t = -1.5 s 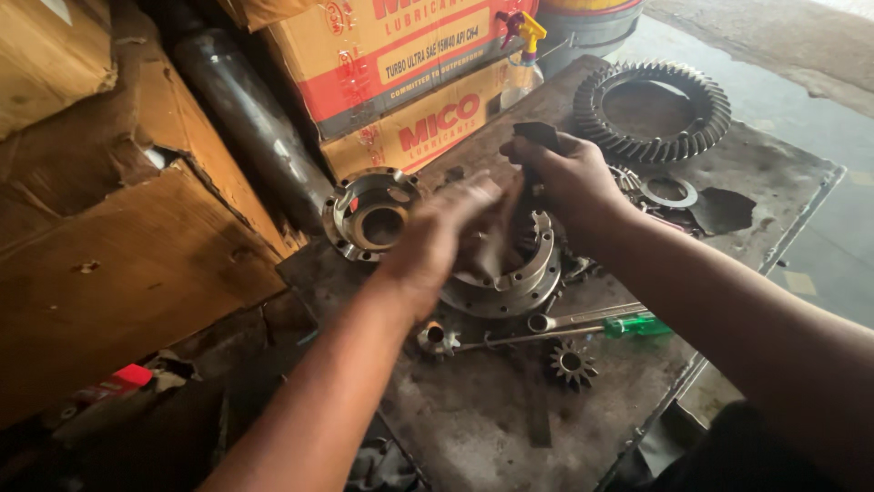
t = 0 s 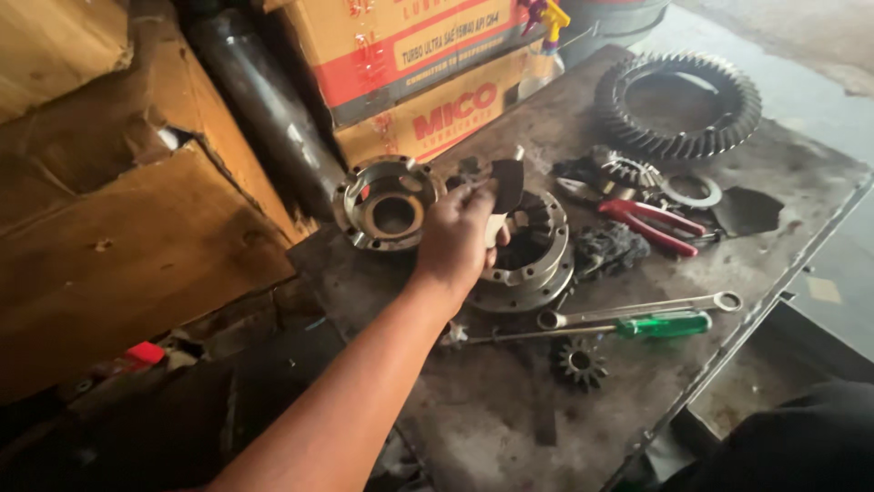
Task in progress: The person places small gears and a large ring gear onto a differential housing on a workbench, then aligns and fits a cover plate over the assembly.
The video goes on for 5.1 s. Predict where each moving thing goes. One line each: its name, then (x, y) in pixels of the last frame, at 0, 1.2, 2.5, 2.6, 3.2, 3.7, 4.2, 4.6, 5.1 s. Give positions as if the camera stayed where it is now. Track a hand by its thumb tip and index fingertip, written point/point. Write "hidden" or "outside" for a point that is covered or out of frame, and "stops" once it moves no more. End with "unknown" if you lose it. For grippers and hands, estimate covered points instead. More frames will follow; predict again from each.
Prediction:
metal cross shaft (differential spider): (492, 208) (497, 201) (506, 197) (504, 200) (497, 192) (486, 207) (490, 207) (484, 213) (499, 200)
dark piece of sandpaper: (507, 183) (512, 174) (513, 156) (519, 160) (516, 138) (499, 149) (515, 141) (523, 157) (526, 142)
left hand: (489, 186)/(505, 196) (493, 178)/(507, 195) (523, 194)/(495, 190) (526, 197)/(486, 185) (504, 185)/(489, 191) (481, 173)/(504, 199) (509, 186)/(515, 203) (505, 184)/(513, 205) (515, 194)/(522, 189)
right hand: (652, 151)/(650, 126) (646, 137)/(632, 127) (520, 161)/(515, 151) (521, 166)/(511, 152) (524, 144)/(510, 145) (521, 143)/(508, 137) (526, 140)/(509, 124) (516, 151)/(512, 141) (520, 141)/(505, 129)

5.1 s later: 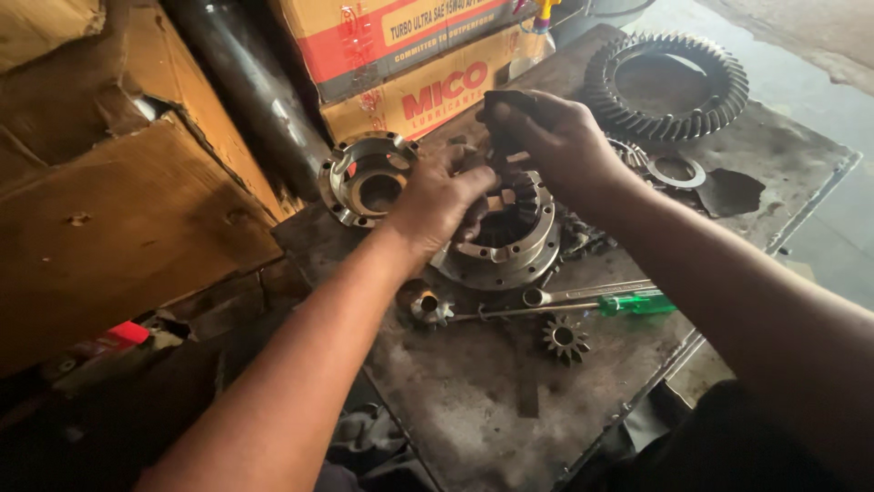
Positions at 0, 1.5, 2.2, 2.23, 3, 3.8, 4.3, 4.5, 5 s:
metal cross shaft (differential spider): (478, 175) (478, 171) (498, 187) (500, 187) (490, 191) (497, 223) (493, 199) stops
dark piece of sandpaper: (505, 116) (512, 115) (538, 164) (537, 166) (534, 164) (483, 183) hidden hidden hidden
left hand: (494, 169)/(502, 164) (498, 166)/(482, 138) (487, 208)/(481, 185) (487, 208)/(481, 185) (496, 204)/(474, 206) (507, 257)/(482, 202) (497, 253)/(485, 179) (502, 256)/(486, 176) (498, 264)/(483, 172)
right hand: (498, 114)/(486, 104) (509, 118)/(499, 111) (531, 164)/(533, 166) (532, 164)/(533, 165) (531, 157)/(531, 152) (496, 205)/(497, 177) (505, 257)/(497, 244) (485, 263)/(479, 217) (476, 283)/(485, 188)

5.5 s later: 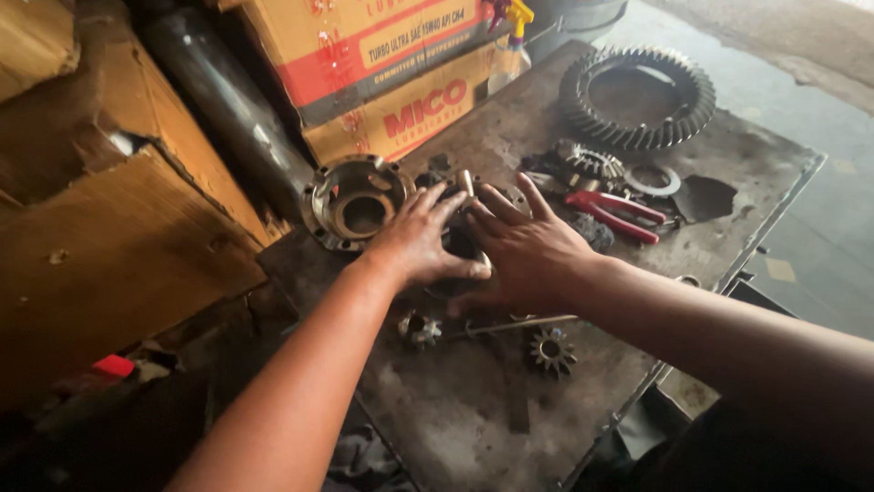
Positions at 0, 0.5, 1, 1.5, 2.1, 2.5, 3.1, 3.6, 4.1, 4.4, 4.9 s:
left hand: (481, 277)/(461, 189) (478, 273)/(458, 190) (481, 270)/(457, 187) (484, 271)/(460, 182) (483, 267)/(457, 182) (488, 281)/(463, 191) (484, 272)/(457, 185) (479, 267)/(458, 182) (476, 264)/(456, 179) (480, 269)/(457, 185) (474, 263)/(440, 169)
right hand: (457, 313)/(467, 208) (447, 297)/(455, 198) (448, 300)/(460, 197) (462, 328)/(469, 211) (458, 311)/(471, 198) (465, 320)/(468, 209) (456, 308)/(460, 200) (457, 296)/(466, 184) (470, 321)/(476, 213) (463, 306)/(472, 191) (477, 324)/(469, 207)

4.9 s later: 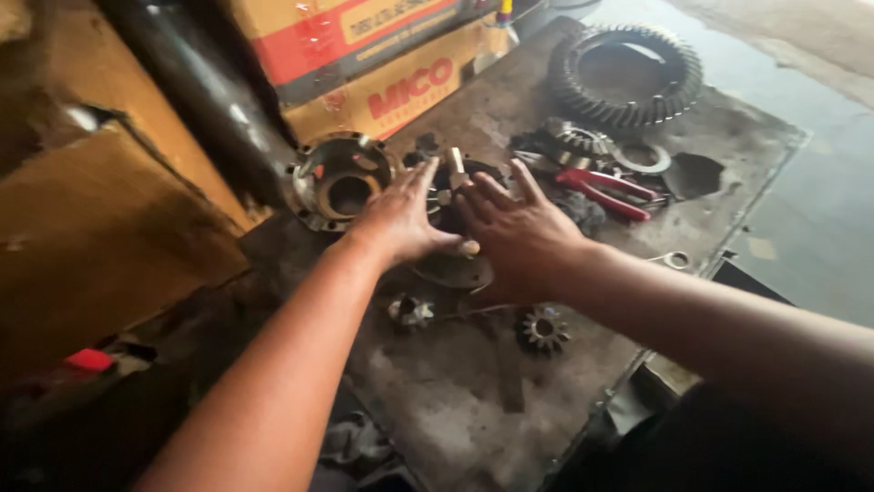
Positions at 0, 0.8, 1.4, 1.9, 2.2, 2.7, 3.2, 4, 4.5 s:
left hand: (466, 245)/(430, 151) (441, 212)/(431, 189) (442, 214)/(418, 191) (443, 219)/(426, 187) (439, 207)/(426, 191) (433, 193)/(427, 182) (436, 190)/(430, 182) (437, 193)/(429, 185) (444, 207)/(434, 186)
right hand: (470, 306)/(461, 189) (462, 297)/(464, 190) (458, 289)/(462, 184) (465, 300)/(468, 192) (461, 295)/(466, 187) (464, 285)/(461, 183) (461, 288)/(462, 184) (458, 309)/(468, 200) (451, 288)/(459, 184)

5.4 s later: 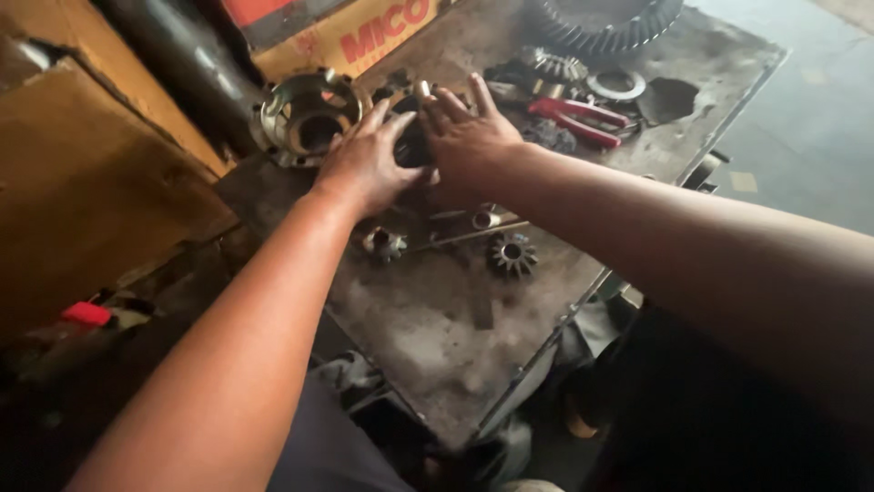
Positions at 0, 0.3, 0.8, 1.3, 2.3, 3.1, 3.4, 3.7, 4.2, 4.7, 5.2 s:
metal cross shaft (differential spider): (426, 123) (425, 122) (425, 122) (421, 125) (416, 136) stops
left hand: (434, 179)/(409, 108) (434, 191)/(407, 108) (427, 188)/(405, 114) (416, 197)/(400, 111) (428, 198)/(402, 116) stops
right hand: (415, 206)/(423, 107) (434, 224)/(427, 120) (423, 230)/(423, 124) (426, 210)/(421, 117) (431, 234)/(421, 127) (428, 236)/(420, 133) (418, 231)/(409, 122) (427, 241)/(417, 136) (416, 227)/(408, 113) (419, 225)/(410, 116) (427, 241)/(419, 136)

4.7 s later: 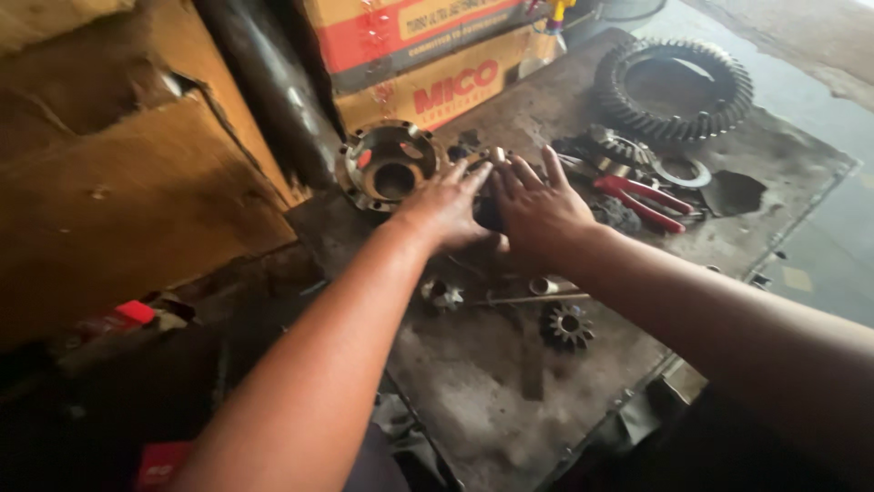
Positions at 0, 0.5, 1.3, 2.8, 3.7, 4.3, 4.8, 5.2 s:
right hand: (490, 270)/(497, 166) (495, 286)/(502, 186) (494, 284)/(502, 181) (490, 271)/(498, 166) (490, 262)/(497, 157) (511, 284)/(509, 182) (500, 298)/(503, 183) (504, 297)/(504, 188)

